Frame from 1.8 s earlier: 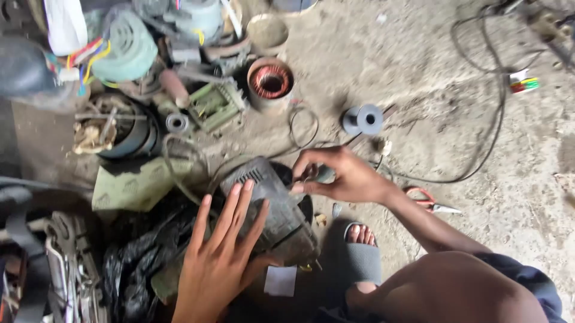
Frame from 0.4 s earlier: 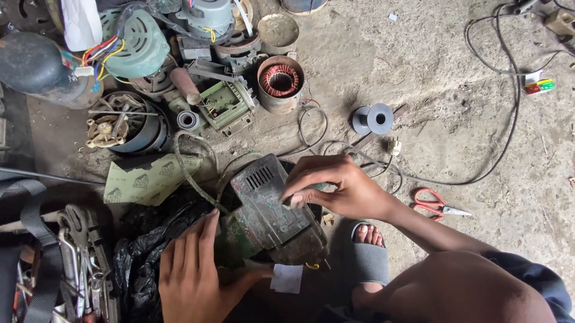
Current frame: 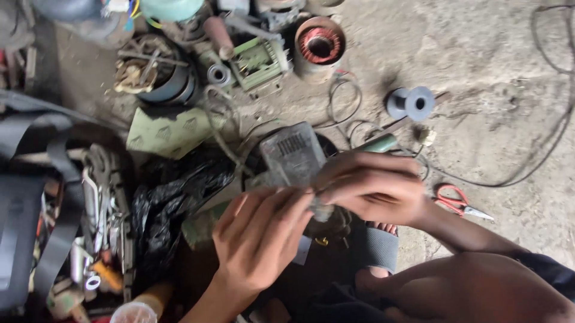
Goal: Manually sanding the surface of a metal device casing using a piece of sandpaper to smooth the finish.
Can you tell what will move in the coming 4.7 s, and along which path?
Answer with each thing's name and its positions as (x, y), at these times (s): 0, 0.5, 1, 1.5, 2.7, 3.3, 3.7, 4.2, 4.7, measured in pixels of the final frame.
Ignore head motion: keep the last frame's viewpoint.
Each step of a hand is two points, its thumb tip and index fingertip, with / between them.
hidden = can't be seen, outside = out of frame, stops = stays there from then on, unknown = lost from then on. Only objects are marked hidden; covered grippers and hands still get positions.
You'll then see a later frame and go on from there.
small folded piece of sandpaper: (320, 206) (328, 207) (333, 207) (338, 200) (324, 150) (323, 158) (321, 162) (318, 160) (320, 150)
worn green and grey electric drill: (287, 184) (287, 184) (287, 184) (287, 184) (296, 180) (302, 182) stops
left hand: (309, 202)/(305, 188) (314, 210)/(316, 217) (315, 222)/(339, 228) (313, 202)/(316, 202) (310, 233)/(241, 169) (304, 220)/(248, 190) stops
right hand: (324, 196)/(324, 197) (355, 217)/(360, 202) (358, 217)/(362, 211) (333, 206)/(333, 194) (314, 162)/(322, 148) (318, 171)/(328, 157) (310, 172)/(332, 169) (308, 171)/(326, 165) (311, 160)/(331, 158)

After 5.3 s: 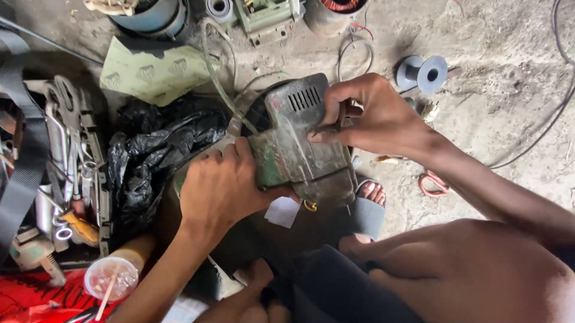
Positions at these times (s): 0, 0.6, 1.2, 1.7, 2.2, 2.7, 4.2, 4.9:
small folded piece of sandpaper: (325, 129) (322, 132) (330, 144) (327, 127) (323, 129) (318, 144) (339, 117) (331, 123)
left hand: (297, 187)/(236, 159) (299, 189)/(237, 155) (302, 188)/(242, 158) (304, 190)/(243, 159) (304, 191)/(240, 160) (302, 193)/(241, 161) (298, 196)/(241, 162) (293, 194)/(232, 145)
right hand: (316, 143)/(331, 133) (309, 137)/(326, 135) (334, 155)/(328, 136) (326, 140)/(318, 130) (324, 148)/(329, 137) (328, 159)/(328, 151) (330, 147)/(341, 128) (328, 151)/(341, 137)

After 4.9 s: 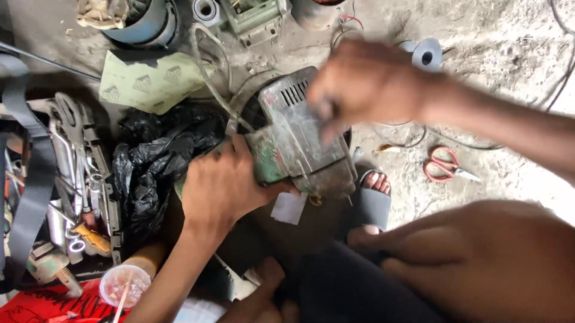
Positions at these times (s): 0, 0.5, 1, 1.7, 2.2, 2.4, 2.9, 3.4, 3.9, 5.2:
small folded piece of sandpaper: (324, 110) (320, 115) (437, 102) outside (570, 108) (350, 100) (328, 111) (328, 110) (326, 119) (320, 122)
left hand: (294, 185)/(228, 142) (293, 184)/(230, 147) (295, 192)/(235, 158) (298, 192)/(236, 154) (296, 189)/(233, 150) (300, 183)/(237, 154) (302, 183)/(237, 153) (301, 184)/(238, 154) (303, 182)/(236, 155) (303, 181)/(236, 148)
right hand: (324, 139)/(335, 124) (321, 144)/(332, 129) (436, 123)/(436, 83) (559, 110)/(528, 119) outside/(524, 123) (341, 128)/(339, 104) (317, 128)/(321, 116) (316, 120)/(318, 108) (331, 126)/(319, 110) (325, 127)/(314, 118)

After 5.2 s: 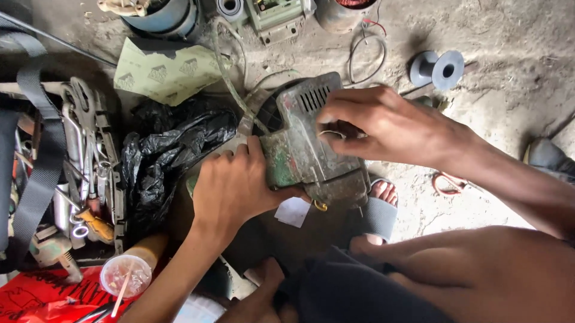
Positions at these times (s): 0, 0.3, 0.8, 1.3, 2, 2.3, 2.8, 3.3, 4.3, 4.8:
small folded piece of sandpaper: (332, 135) (335, 133) (335, 133) (332, 125) (334, 127) (329, 128) (369, 95) (396, 112) (335, 134) (331, 133)
left hand: (307, 190)/(245, 153) (309, 191)/(246, 154) (310, 192)/(247, 157) (309, 190)/(247, 155) (307, 192)/(245, 154) (306, 192)/(244, 152) (312, 196)/(240, 128) (300, 164)/(286, 101) (313, 152)/(313, 139) (249, 160)/(229, 142)
right hand: (336, 139)/(326, 130) (335, 138)/(330, 128) (336, 134)/(331, 124) (333, 135)/(327, 117) (331, 130)/(330, 128) (337, 140)/(325, 119) (354, 117)/(354, 103) (397, 114)/(400, 104) (330, 157)/(331, 131) (327, 147)/(330, 134)

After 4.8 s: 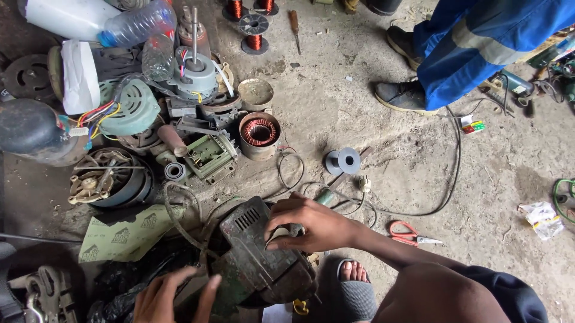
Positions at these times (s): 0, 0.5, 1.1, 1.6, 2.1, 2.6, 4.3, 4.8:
small folded piece of sandpaper: (272, 239) (283, 237) (280, 249) (284, 251) (285, 254) (276, 250) (268, 248) (274, 248)
worn green and grey electric drill: (259, 260) (259, 264) (256, 268) (254, 266) (254, 275) (254, 265) hidden hidden
left hand: (217, 284)/(195, 275) (212, 293)/(208, 284) (250, 303)/(206, 283) outside/(208, 286) (241, 311)/(207, 271) (249, 314)/(205, 270) unknown
right hand: (273, 251)/(272, 240) (271, 254)/(274, 245) (282, 268)/(276, 257) (282, 278)/(283, 259) (276, 279)/(281, 263) (268, 270)/(274, 254) (265, 259)/(263, 252) (269, 266)/(267, 256)

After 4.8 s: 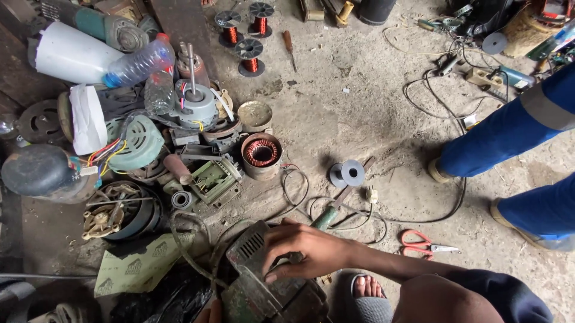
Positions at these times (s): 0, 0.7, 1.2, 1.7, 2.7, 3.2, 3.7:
small folded piece of sandpaper: (277, 266) (266, 286) (270, 283) (270, 283) (268, 284) (268, 280) (259, 269)
right hand: (272, 286)/(270, 275) (275, 289)/(274, 278) (277, 288)/(277, 278) (282, 288)/(277, 280) (280, 290)/(279, 283) (279, 283)/(275, 275) (270, 274)/(268, 266)

